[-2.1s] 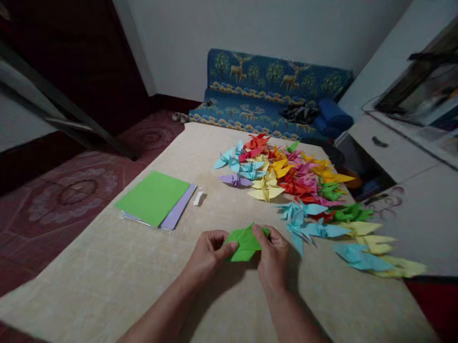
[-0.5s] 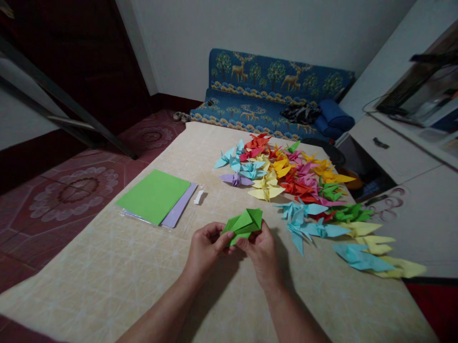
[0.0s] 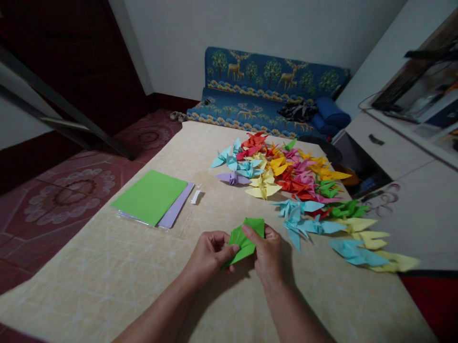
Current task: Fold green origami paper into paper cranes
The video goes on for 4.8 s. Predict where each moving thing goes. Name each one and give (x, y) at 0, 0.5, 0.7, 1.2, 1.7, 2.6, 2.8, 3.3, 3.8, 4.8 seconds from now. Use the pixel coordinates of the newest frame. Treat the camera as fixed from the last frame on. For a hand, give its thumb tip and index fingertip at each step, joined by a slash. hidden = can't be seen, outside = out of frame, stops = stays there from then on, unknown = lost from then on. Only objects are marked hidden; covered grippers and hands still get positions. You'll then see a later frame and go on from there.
folded green origami paper: (245, 239) (238, 234) (236, 239) (236, 242) (240, 242) (236, 229) (237, 229) (238, 223) (237, 222) (242, 244)
left hand: (244, 247)/(235, 254) (230, 231)/(227, 241) (228, 231)/(225, 243) (234, 241)/(233, 241) (232, 240)/(232, 238) (221, 226)/(225, 224) (222, 225)/(225, 223) (222, 228)/(226, 226) (223, 228)/(227, 227) (224, 236)/(231, 238)
right hand: (244, 227)/(247, 226) (255, 223)/(255, 219) (244, 235)/(244, 219) (244, 230)/(246, 234) (247, 227)/(248, 232) (264, 222)/(254, 217) (262, 222)/(253, 219) (256, 226)/(259, 215) (258, 225)/(258, 219) (241, 246)/(240, 224)

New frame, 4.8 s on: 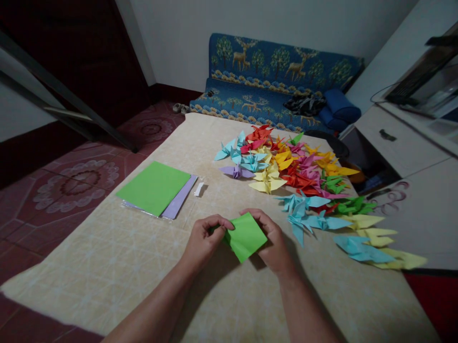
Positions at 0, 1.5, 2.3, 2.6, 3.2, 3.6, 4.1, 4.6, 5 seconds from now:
folded green origami paper: (245, 236) (245, 243) (249, 244) (246, 243) (247, 249) (253, 245) (254, 249) (253, 245) (243, 238)
left hand: (227, 228)/(234, 231) (237, 225)/(239, 221) (240, 226)/(239, 225) (238, 223)/(237, 229) (240, 226)/(237, 226) (245, 233)/(243, 223) (242, 226)/(246, 228) (242, 228)/(244, 223) (235, 221)/(236, 218)
right hand: (244, 238)/(244, 217) (248, 233)/(243, 229) (252, 232)/(246, 227) (249, 232)/(242, 229) (247, 233)/(242, 224) (262, 221)/(257, 213) (253, 228)/(252, 216) (251, 230)/(249, 217) (246, 238)/(234, 229)

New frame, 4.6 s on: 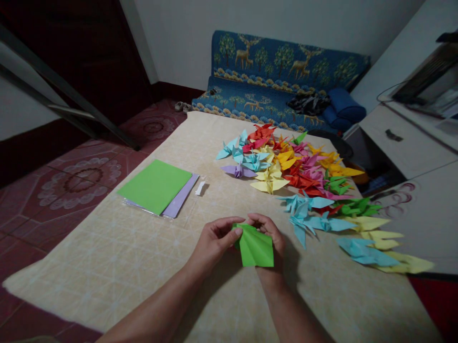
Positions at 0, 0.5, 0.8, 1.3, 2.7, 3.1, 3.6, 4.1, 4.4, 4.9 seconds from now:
folded green origami paper: (255, 246) (244, 239) (242, 235) (248, 240) (248, 246) stops
left hand: (243, 229)/(245, 223) (236, 221)/(237, 218) (233, 221)/(235, 216) (238, 228)/(241, 222) (245, 235)/(248, 226) (248, 244)/(248, 225) (248, 242)/(249, 227) (240, 236)/(248, 224) (237, 230)/(248, 224) (242, 236)/(250, 224)
right hand: (252, 231)/(251, 218) (247, 238)/(236, 229) (248, 235)/(236, 225) (249, 231)/(241, 224) (249, 234)/(239, 226) (249, 236)/(239, 225) (245, 237)/(238, 226) (244, 233)/(240, 228) stops

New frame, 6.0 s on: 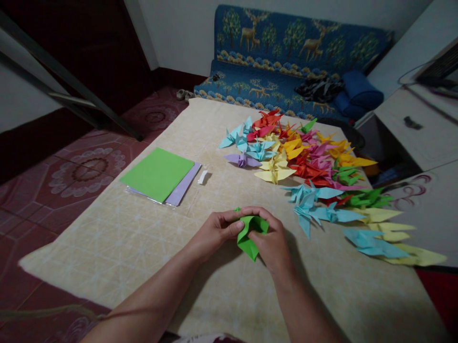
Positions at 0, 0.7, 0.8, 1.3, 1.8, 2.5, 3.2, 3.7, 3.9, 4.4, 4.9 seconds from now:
folded green origami paper: (249, 234) (247, 234) (246, 232) (240, 222) (236, 223) (236, 226) (240, 225) (239, 222) (237, 223) (238, 218) (240, 223)
left hand: (247, 225)/(255, 212) (247, 219)/(254, 213) (246, 219)/(253, 213) (238, 215)/(240, 206) (243, 216)/(238, 209) (239, 223)/(233, 215) (241, 219)/(239, 214) (241, 213)/(242, 214) (241, 217)/(238, 216) (237, 223)/(234, 218) (242, 219)/(240, 208)
right hand: (249, 231)/(244, 214) (248, 224)/(245, 214) (248, 224)/(245, 213) (254, 222)/(253, 209) (249, 217)/(248, 213) (242, 218)/(244, 215) (246, 221)/(248, 218) (247, 217)/(251, 213) (245, 218)/(250, 210) (235, 224)/(247, 205) (251, 220)/(253, 215)

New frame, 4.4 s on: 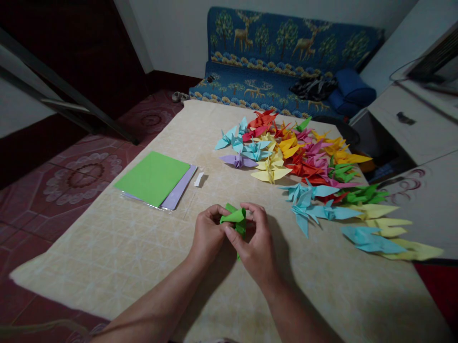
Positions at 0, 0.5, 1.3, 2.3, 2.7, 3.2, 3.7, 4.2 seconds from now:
folded green origami paper: (235, 220) (237, 225) (237, 212) (231, 209) (231, 212) (232, 216) (240, 235) (241, 241)
left hand: (234, 225)/(231, 220) (239, 221)/(236, 210) (234, 210)/(239, 206) (228, 209)/(228, 191) (226, 209)/(224, 189) (232, 215)/(234, 198) (239, 224)/(243, 229) (242, 227)/(239, 242)
right hand: (232, 226)/(243, 206) (248, 222)/(250, 216) (239, 223)/(239, 217) (238, 224)/(233, 223) (236, 226)/(235, 234) (232, 228)/(241, 245) (247, 225)/(245, 200) (247, 225)/(244, 218)

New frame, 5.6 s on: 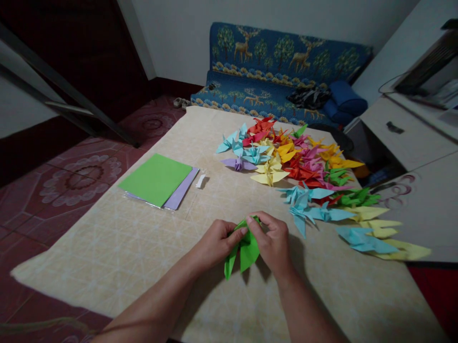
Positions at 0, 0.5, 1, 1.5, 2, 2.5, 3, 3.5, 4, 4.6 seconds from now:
folded green origami paper: (243, 246) (236, 229) (231, 230) (231, 230) (232, 231) (233, 228) (229, 225) stops
left hand: (252, 230)/(237, 247) (241, 219)/(239, 229) (238, 223)/(237, 229) (235, 225)/(240, 222) (238, 217)/(242, 223) (241, 220)/(240, 213) (237, 218)/(236, 216) (233, 220)/(234, 219) (237, 216)/(237, 211) (236, 213)/(235, 217)
right hand: (249, 218)/(248, 227) (263, 210)/(254, 217) (243, 221)/(242, 219) (241, 226)/(241, 221) (243, 225)/(242, 219) (245, 224)/(246, 218) (246, 222)/(241, 223) (241, 224)/(234, 223) (242, 221)/(235, 220) (244, 222)/(240, 219)

